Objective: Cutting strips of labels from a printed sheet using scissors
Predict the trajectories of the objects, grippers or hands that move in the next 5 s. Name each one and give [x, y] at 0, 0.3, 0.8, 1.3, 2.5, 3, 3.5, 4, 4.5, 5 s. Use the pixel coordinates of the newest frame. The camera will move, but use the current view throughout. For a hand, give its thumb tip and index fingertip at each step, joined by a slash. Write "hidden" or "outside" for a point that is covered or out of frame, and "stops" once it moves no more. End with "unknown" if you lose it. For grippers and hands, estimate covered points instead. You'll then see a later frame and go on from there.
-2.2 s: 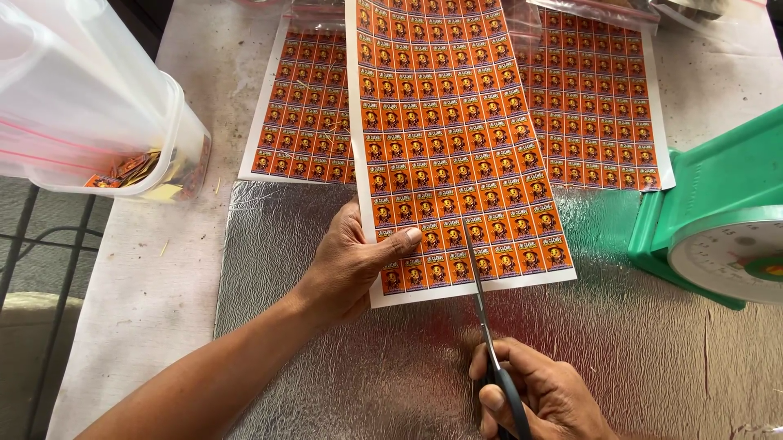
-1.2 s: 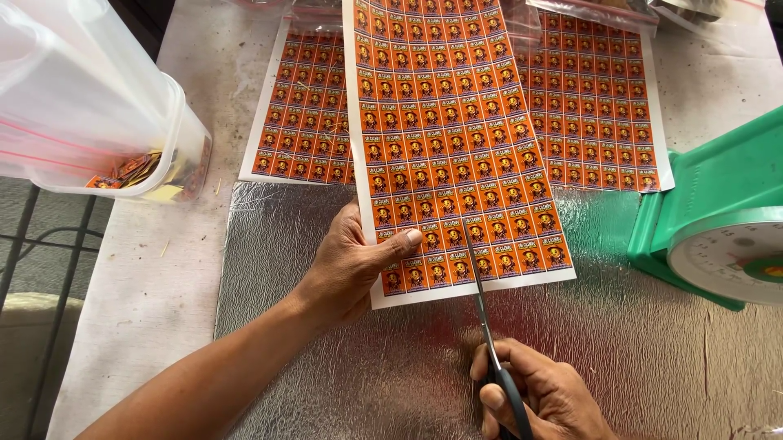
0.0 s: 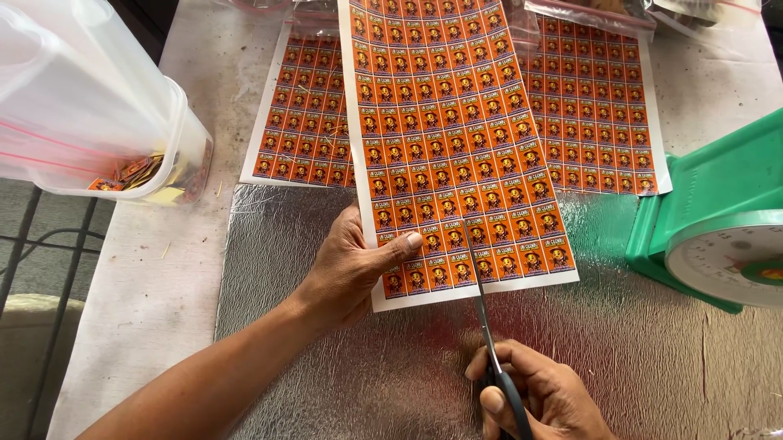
narrow sheet of orange labels: [445, 132] [443, 128] [465, 143] [474, 156] [470, 158] [465, 163] [429, 165] [451, 187] [469, 207] [471, 209]
black-handled scissors: [489, 343] [491, 344] [501, 338] [511, 335] [510, 332] [510, 332] [498, 344] [506, 330] [516, 321] [514, 324]
left hand: [419, 240]/[409, 209] [417, 239]/[408, 206] [433, 262]/[432, 236] [447, 280]/[444, 249] [443, 279]/[447, 242] [426, 262]/[414, 190] [400, 221]/[387, 209] [423, 245]/[397, 250] [441, 272]/[429, 283] [441, 271]/[445, 273]
right hand: [482, 394]/[470, 380] [493, 398]/[474, 385] [499, 387]/[475, 365] [510, 373]/[483, 355] [502, 371]/[486, 360] [502, 367]/[487, 361] [509, 399]/[465, 375] [514, 370]/[482, 353] [519, 349]/[492, 333] [513, 356]/[483, 322]

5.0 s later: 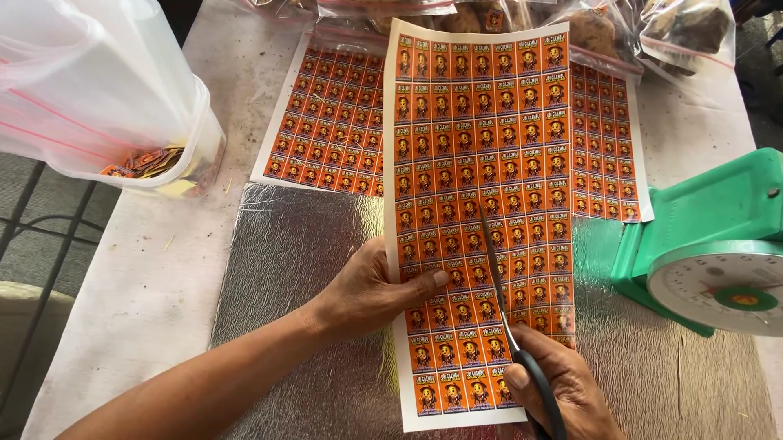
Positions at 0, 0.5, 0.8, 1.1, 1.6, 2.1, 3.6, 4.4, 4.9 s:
narrow sheet of orange labels: [480, 220] [477, 221] [475, 222] [479, 221] [479, 222] [477, 223] [459, 240] [486, 274] [488, 279]
left hand: [449, 276]/[451, 279] [448, 277]/[442, 285] [446, 276]/[451, 277] [451, 278]/[419, 292] [450, 279]/[422, 291] [451, 280]/[424, 293] [420, 229]/[406, 251] [441, 258]/[414, 286] [442, 268]/[450, 279]
right hand: [508, 364]/[478, 332] [507, 364]/[486, 335] [506, 362]/[478, 337] [513, 367]/[498, 330] [510, 361]/[487, 337] [509, 364]/[482, 339] [504, 377]/[487, 363] [507, 361]/[493, 360] [508, 369]/[485, 350]

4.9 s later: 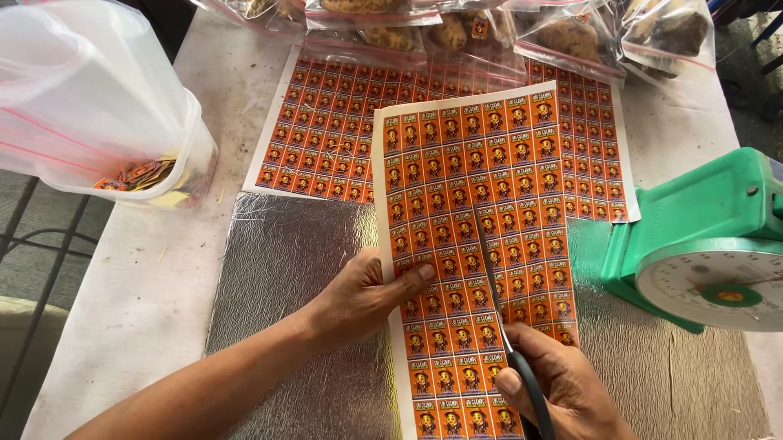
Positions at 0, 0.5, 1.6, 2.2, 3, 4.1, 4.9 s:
narrow sheet of orange labels: [477, 281] [473, 281] [474, 282] [474, 283] [475, 284] [464, 292] [465, 302]
left hand: [432, 271]/[441, 283] [424, 255]/[441, 275] [424, 254]/[432, 281] [424, 255]/[432, 284] [425, 256]/[424, 286] [429, 261]/[436, 236] [408, 237]/[373, 273]

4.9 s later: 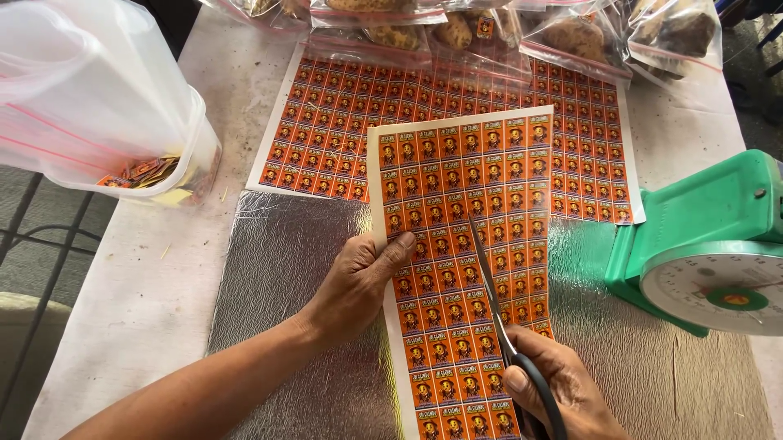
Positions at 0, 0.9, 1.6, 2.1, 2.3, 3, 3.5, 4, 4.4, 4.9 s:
narrow sheet of orange labels: [467, 303] [487, 329] [489, 331] [489, 332] [489, 332] [490, 333] [491, 334] [491, 335] [489, 334] [475, 345]
left hand: [411, 238]/[375, 273] [430, 268]/[421, 297] [433, 271]/[430, 299] [435, 271]/[449, 292] [434, 272]/[449, 290] [437, 274]/[452, 293] [436, 275]/[463, 278] [436, 275]/[456, 287] [435, 274]/[435, 301] [422, 262]/[374, 272]
right hand: [506, 368]/[480, 358] [510, 354]/[482, 337] [512, 356]/[481, 339] [513, 356]/[485, 335] [513, 357]/[483, 336] [513, 361]/[489, 334] [513, 361]/[490, 352] [512, 362]/[489, 345] [510, 366]/[490, 349] [494, 374]/[485, 368]

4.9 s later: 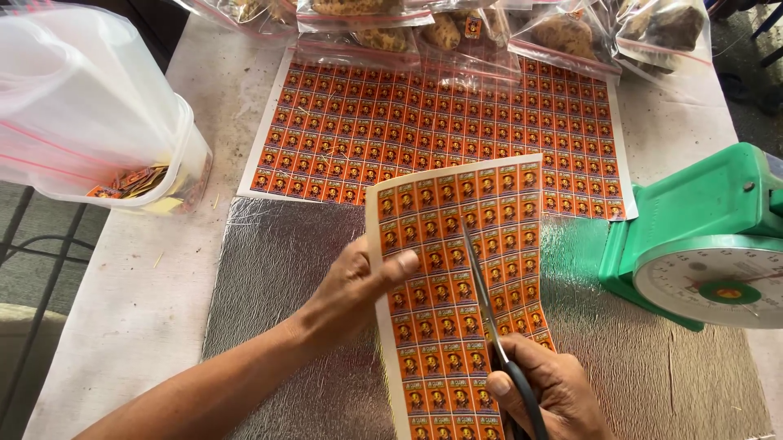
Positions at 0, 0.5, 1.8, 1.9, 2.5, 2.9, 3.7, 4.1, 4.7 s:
narrow sheet of orange labels: [467, 346] [461, 352] [463, 374] [466, 377] [468, 376] stops
black-handled scissors: [498, 342] [491, 353] [486, 312] [488, 313] [490, 312] [491, 314] stops
left hand: [413, 264]/[366, 275] [395, 230]/[376, 263] [410, 245]/[435, 243] [413, 248]/[435, 256] [413, 247]/[437, 247] [412, 248]/[439, 243] [413, 250]/[437, 248] stops
right hand: [489, 374]/[480, 367] [485, 382]/[480, 382] [481, 347]/[468, 339] [482, 345]/[465, 338] [486, 344]/[473, 344] [488, 346]/[469, 346] [488, 343]/[472, 348] [491, 347]/[478, 352] [489, 351]/[475, 346]

